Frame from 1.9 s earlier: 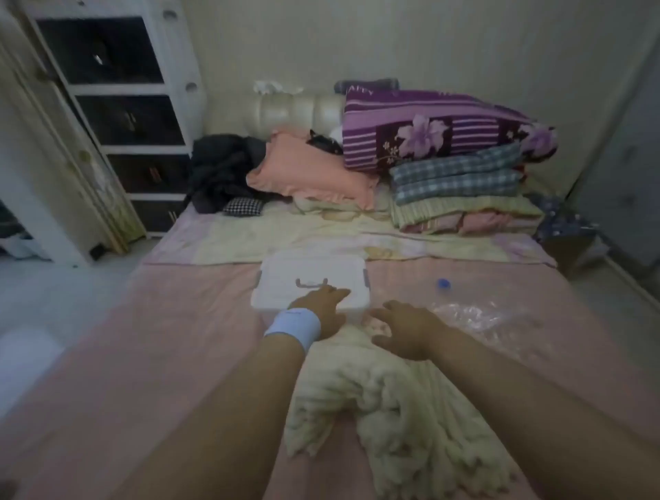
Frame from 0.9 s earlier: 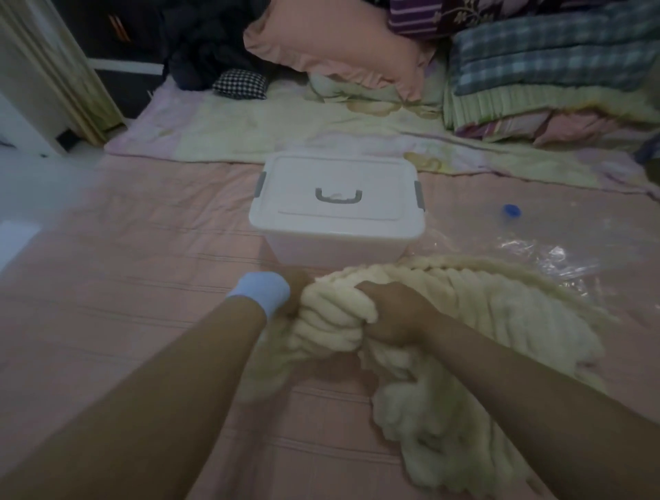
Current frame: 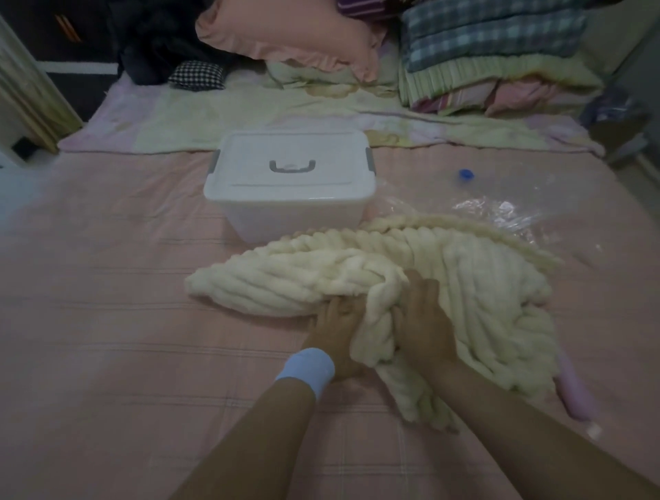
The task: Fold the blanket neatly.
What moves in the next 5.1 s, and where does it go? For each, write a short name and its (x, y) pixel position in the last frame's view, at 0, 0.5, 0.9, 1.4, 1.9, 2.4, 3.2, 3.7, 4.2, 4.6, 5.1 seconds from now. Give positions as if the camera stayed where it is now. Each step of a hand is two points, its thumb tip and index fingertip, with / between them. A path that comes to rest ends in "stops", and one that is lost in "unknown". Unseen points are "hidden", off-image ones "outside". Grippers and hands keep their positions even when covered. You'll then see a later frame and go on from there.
cream ribbed blanket: (412, 299) (425, 305) (407, 337) (343, 344) (324, 313) (376, 311) (299, 303) (286, 339) (266, 369) (283, 380) (311, 350)
left hand: (376, 363)/(364, 295) (337, 293)/(349, 266) (230, 365)/(241, 342) (182, 354)/(200, 345) (205, 296)/(185, 286) (293, 301)/(279, 281) (137, 258)/(112, 234) (138, 410)/(131, 395) (106, 413)/(99, 385) outside/(52, 477) (214, 352)/(211, 315)
right hand: (395, 301)/(403, 272) (376, 318)/(400, 255) (297, 395)/(294, 376) (244, 333)/(230, 320) (252, 306)/(262, 291) (324, 292)/(304, 267) (190, 308)/(191, 265) (145, 447)/(162, 365) (106, 484)/(147, 383) outside/(118, 471) (264, 339)/(264, 304)

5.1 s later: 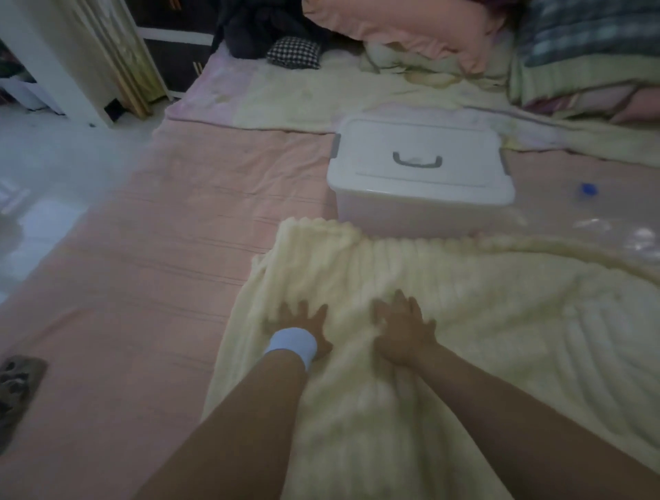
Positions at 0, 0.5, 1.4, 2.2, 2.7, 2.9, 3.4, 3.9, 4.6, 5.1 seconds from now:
cream ribbed blanket: (433, 361) (459, 360) (538, 362) (600, 368) (591, 370) (560, 373) (519, 381) (587, 360) (544, 336) (564, 339)
left hand: (329, 345)/(322, 305) (504, 328)/(495, 321) outside outside outside (624, 364)/(589, 326) (582, 372)/(549, 324) outside/(642, 215) (587, 279)/(592, 250) (633, 295)/(621, 284)
right hand: (377, 340)/(374, 301) (581, 364)/(558, 347) outside outside outside outside (630, 454)/(597, 370) outside (657, 307)/(646, 291) outside

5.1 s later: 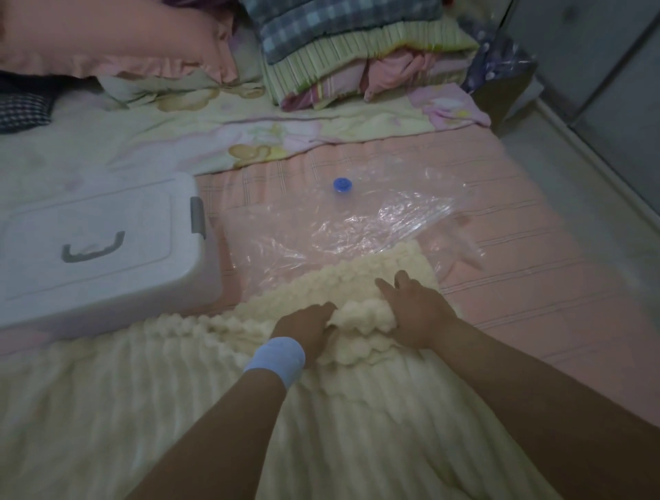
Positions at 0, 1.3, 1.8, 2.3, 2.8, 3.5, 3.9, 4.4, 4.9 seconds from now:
cream ribbed blanket: (278, 402) outside outside outside outside outside outside outside outside
right hand: (385, 329)/(381, 286) outside outside outside outside outside outside outside outside

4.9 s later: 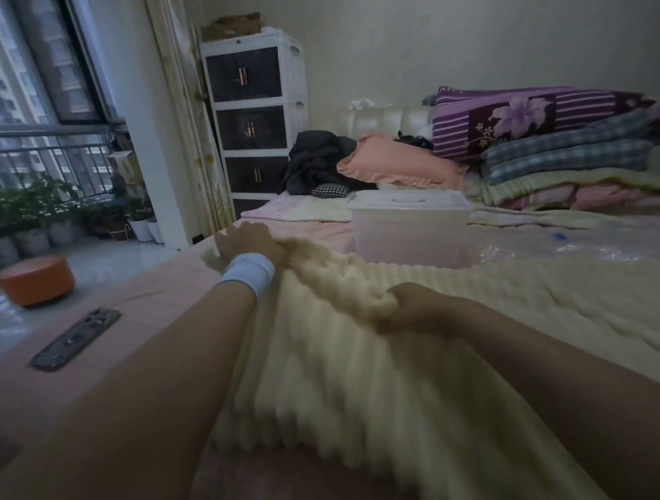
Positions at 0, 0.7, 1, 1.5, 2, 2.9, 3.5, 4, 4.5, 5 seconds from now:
cream ribbed blanket: (433, 356) (431, 364) (444, 371) (427, 352) (441, 364) (501, 430) (494, 392) (545, 454) (537, 477) outside
left hand: (272, 246)/(260, 237) (257, 371)/(254, 372) (249, 355)/(226, 318) (272, 302)/(267, 303) (228, 267)/(221, 284) (402, 432)/(380, 397) (442, 342)/(429, 324) (526, 452)/(493, 455) outside/(477, 480) outside
right hand: (378, 328)/(384, 318) (319, 401)/(319, 357) (339, 344)/(332, 343) (373, 357)/(364, 335) (372, 349)/(350, 296) (525, 403)/(506, 371) (604, 346)/(593, 320) outside/(578, 483) outside/(585, 473) outside

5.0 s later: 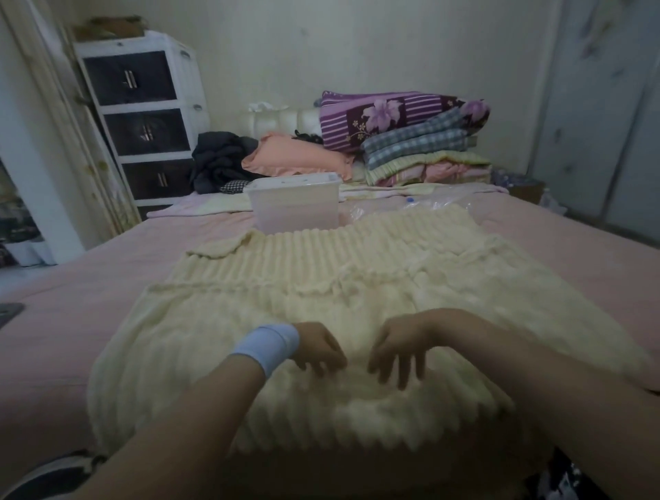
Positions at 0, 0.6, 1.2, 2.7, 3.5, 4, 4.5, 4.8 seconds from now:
cream ribbed blanket: (351, 314) (351, 299) (373, 269) (380, 269) (375, 309) (394, 316) (399, 317) (393, 292)
left hand: (344, 362)/(346, 363) (370, 262)/(357, 261) (435, 240)/(429, 244) (446, 237)/(447, 230) (476, 266)/(467, 259) (488, 305)/(490, 314) (381, 292)/(373, 271) (373, 246)/(368, 233)
right hand: (377, 364)/(368, 372) (455, 262)/(449, 265) (482, 233)/(478, 237) (460, 236)/(440, 198) (568, 268)/(551, 253) (577, 311)/(577, 309) (463, 274)/(448, 245) (469, 239)/(460, 231)

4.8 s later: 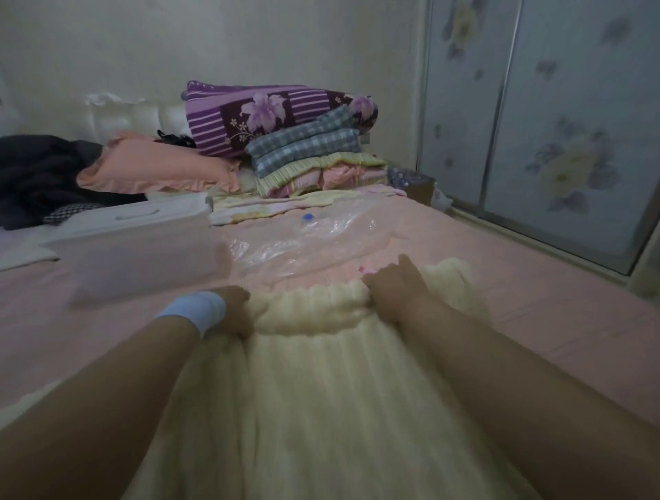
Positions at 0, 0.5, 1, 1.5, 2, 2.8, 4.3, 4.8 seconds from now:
cream ribbed blanket: (289, 397) (295, 339) (251, 356) (186, 411) (154, 432) (107, 491) (108, 377) (160, 357)
left hand: (250, 331)/(245, 302) (290, 296)/(287, 273) (241, 315)/(241, 295) (27, 482)/(50, 433) outside outside outside (27, 385)/(16, 366)
right hand: (381, 296)/(368, 282) (365, 267)/(360, 257) (276, 301)/(267, 287) outside/(64, 433) (60, 405)/(86, 400) (73, 442)/(55, 457) (18, 313)/(21, 304) (60, 367)/(90, 333)

